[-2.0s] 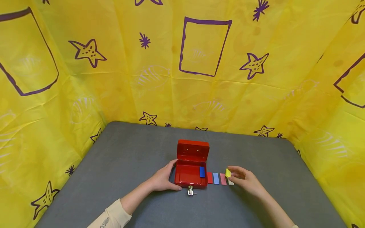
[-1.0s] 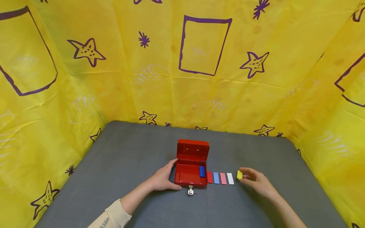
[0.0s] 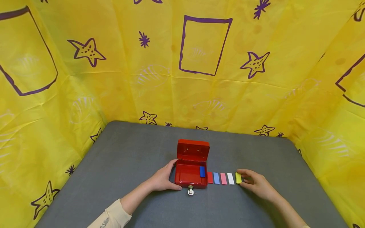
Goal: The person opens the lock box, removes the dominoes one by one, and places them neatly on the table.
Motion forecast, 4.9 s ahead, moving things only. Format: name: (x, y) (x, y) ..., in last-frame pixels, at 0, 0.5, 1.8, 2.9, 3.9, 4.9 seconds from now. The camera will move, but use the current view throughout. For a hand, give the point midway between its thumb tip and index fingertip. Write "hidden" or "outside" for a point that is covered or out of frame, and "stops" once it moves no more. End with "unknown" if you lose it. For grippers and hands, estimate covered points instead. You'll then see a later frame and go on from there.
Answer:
right hand: (237, 180) (236, 180) (235, 180) (236, 175) (233, 171) (216, 168)

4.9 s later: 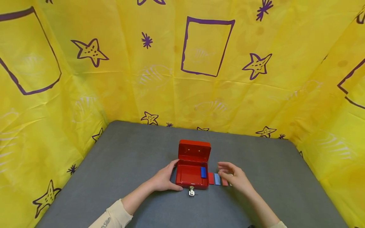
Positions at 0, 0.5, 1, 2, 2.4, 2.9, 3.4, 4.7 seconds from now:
dark blue domino: (204, 172) (204, 172) (204, 172) (204, 172) (201, 172) (199, 173) (196, 173) (190, 172)
right hand: (217, 169) (210, 168) (203, 169) (195, 171) (193, 172) (190, 174) (188, 173) (186, 175)

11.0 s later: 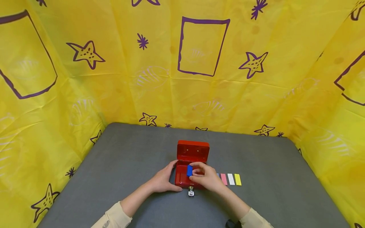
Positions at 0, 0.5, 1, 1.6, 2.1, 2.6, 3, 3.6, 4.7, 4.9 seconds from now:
dark blue domino: (190, 170) (194, 169) (200, 169) (208, 170) (215, 171) (224, 172) (231, 173) (239, 175) (246, 179) (245, 180)
right hand: (188, 173) (192, 172) (198, 172) (207, 171) (213, 173) (222, 174) (230, 175) (239, 177) (244, 181) (244, 182)

